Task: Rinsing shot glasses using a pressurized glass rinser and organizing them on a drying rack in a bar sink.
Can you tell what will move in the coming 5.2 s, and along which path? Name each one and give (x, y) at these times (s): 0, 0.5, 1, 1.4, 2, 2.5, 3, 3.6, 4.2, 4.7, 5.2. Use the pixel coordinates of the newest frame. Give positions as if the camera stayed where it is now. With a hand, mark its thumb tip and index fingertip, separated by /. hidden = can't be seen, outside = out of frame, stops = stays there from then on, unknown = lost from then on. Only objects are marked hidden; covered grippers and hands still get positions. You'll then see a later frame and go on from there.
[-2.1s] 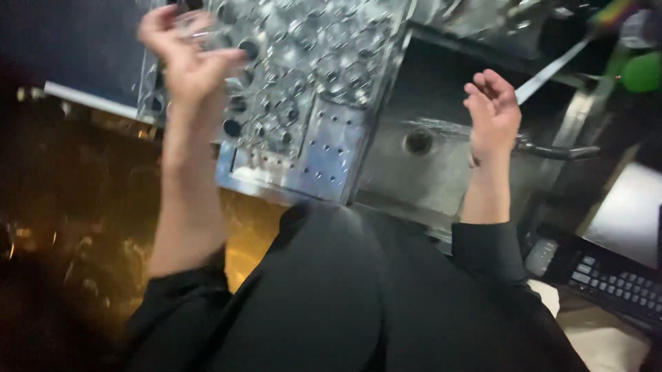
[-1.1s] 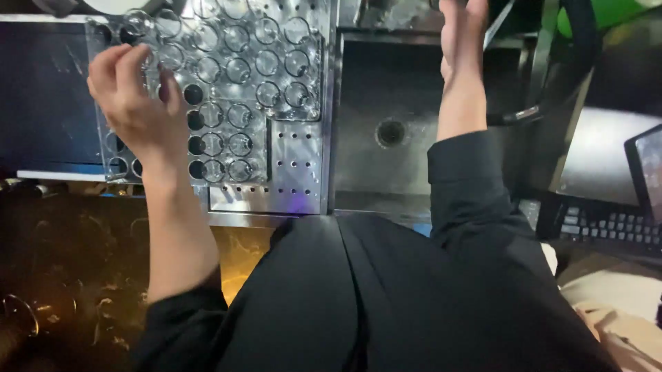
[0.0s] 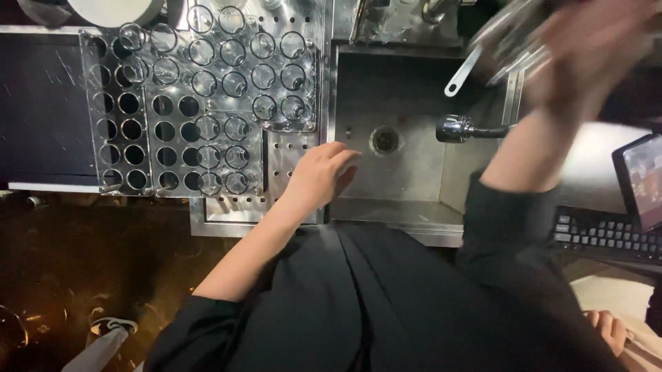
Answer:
tall clear drinking glass: (514, 41) (367, 37) (378, 38) (351, 78) (352, 79) (349, 80) (349, 81) (350, 81) (353, 78) stops
left hand: (352, 167)/(357, 156) (343, 178)/(346, 168) (342, 181)/(345, 168) (348, 175)/(349, 166) (362, 130)/(341, 93) (370, 115)/(343, 90) (370, 118)/(343, 92) stops
right hand: (567, 0)/outside (361, 67)/(368, 26) (360, 57)/outside (340, 111)/(353, 75) (340, 114)/(356, 80) (390, 23)/outside (386, 2)/outside (383, 14)/(385, 18) (386, 19)/(387, 26) (389, 8)/(391, 20) (393, 48)/(394, 37)

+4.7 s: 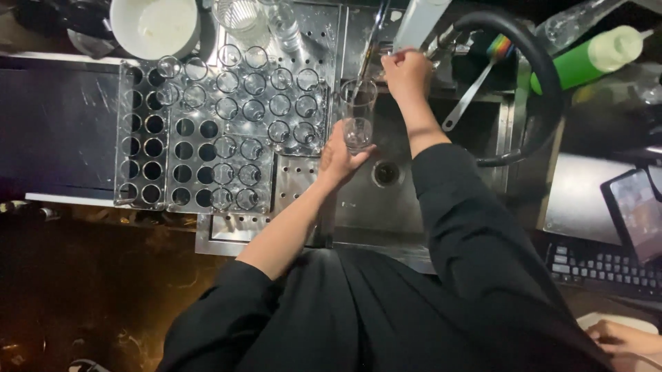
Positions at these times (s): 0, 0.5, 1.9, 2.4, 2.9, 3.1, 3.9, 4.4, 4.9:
right hand: (389, 57)/(390, 66) (392, 91)/(393, 81) (389, 73)/(388, 77) (388, 78)/(388, 82) (388, 79)/(389, 80) (387, 78)/(388, 80) (391, 76)/(388, 78) (391, 76)/(389, 77) (382, 80)/(384, 93)

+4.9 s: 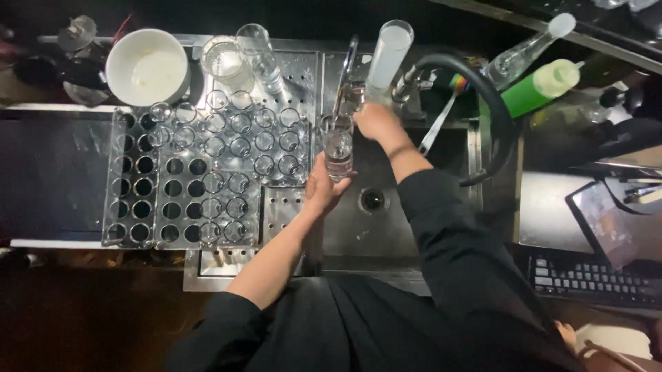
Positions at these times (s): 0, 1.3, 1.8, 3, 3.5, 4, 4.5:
tall clear drinking glass: (337, 146) (334, 147) (341, 148) (337, 147) (335, 153) (338, 153) (351, 162)
left hand: (352, 177)/(330, 150) (356, 176)/(332, 153) (355, 177)/(328, 154) (348, 181)/(326, 155) (336, 166)/(328, 157) (354, 181)/(328, 157) (350, 187)/(337, 157)
right hand: (360, 113)/(363, 124) (432, 345)/(446, 358) (420, 326)/(426, 343) (367, 120)/(363, 111) (357, 93)/(360, 85) (361, 119)/(360, 117) (336, 180)/(359, 146)

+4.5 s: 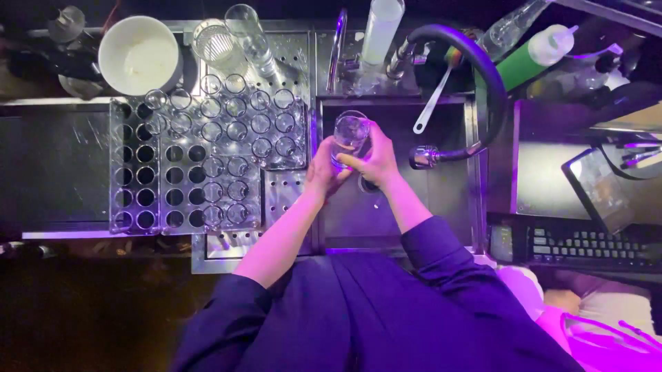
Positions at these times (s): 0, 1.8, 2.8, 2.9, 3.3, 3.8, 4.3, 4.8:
black flexible faucet hose with chrome spray head: (496, 88) (496, 88) (464, 88) (466, 88) (465, 96) (465, 96) (465, 96) (501, 94)
left hand: (351, 163)/(336, 135) (351, 164)/(351, 153) (324, 203)/(328, 192) (317, 206)/(321, 197) (324, 207)/(325, 203) (331, 201)/(333, 197) stops
right hand: (337, 156)/(358, 121) outside (471, 153)/(458, 137) (485, 153)/(464, 140) (418, 123)/(413, 119) (407, 57)/(424, 42) (426, 89)/(439, 78) (486, 144)/(471, 154)

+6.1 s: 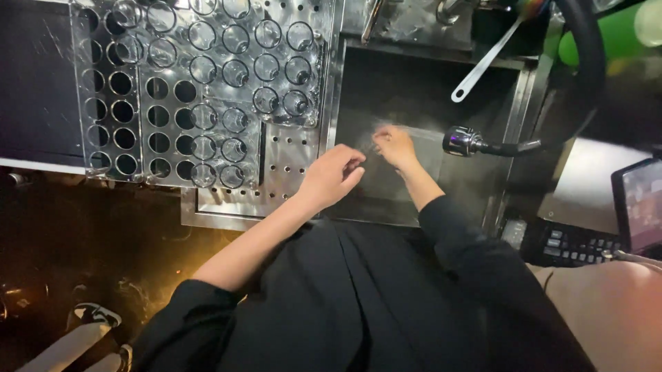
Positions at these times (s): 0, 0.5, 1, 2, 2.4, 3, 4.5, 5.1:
clear shot glass: (381, 139) (388, 132) (386, 137) (385, 132) (374, 122) (379, 127) (403, 136) (402, 133)
left hand: (360, 167)/(362, 157) (372, 125)/(374, 131) (375, 124)/(381, 117) (372, 114)/(373, 120) (373, 121)/(370, 118) (367, 120)/(373, 116) (386, 117)/(389, 134) (384, 119)/(385, 133)
right hand: (376, 137)/(376, 135) (396, 134)/(392, 137) (396, 134)/(395, 134) (394, 149)/(409, 138) (440, 71)/(470, 50) (398, 127)/(402, 116) (408, 141)/(409, 140) (403, 140)/(406, 132)

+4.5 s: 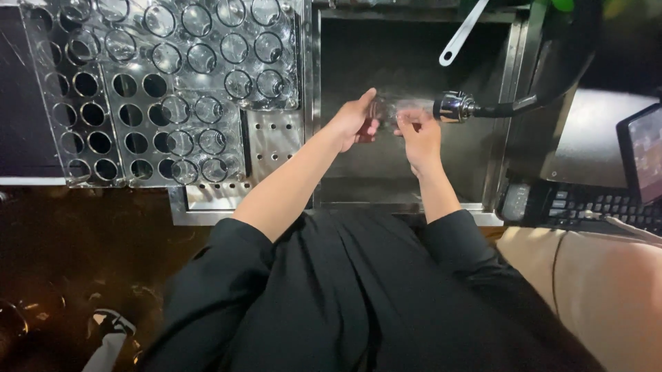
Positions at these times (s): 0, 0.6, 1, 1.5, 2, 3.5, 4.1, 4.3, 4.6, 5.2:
clear shot glass: (395, 111) (394, 108) (389, 109) (402, 111) (372, 95) (131, 105) (99, 92) (107, 85) (113, 83) (124, 77)
clear shot glass: hidden hidden hidden hidden hidden (385, 127) (392, 111) (395, 118) (397, 115) (408, 106)
left hand: (375, 92)/(381, 111) (374, 94)/(377, 109) (368, 102)/(376, 90) (387, 94)/(388, 110) (356, 108)/(374, 86) (121, 144)/(118, 88) (101, 115)/(86, 81) (113, 94)/(87, 87) (165, 78)/(157, 73) (390, 97)/(396, 102)
right hand: (401, 115)/(402, 114) (396, 115)/(398, 106) (393, 115)/(404, 107) (400, 102)/(421, 88) (403, 115)/(406, 100) (391, 112)/(392, 115) (404, 115)/(401, 114) (408, 116)/(405, 115) (409, 116)/(408, 116) (424, 102)/(417, 111)

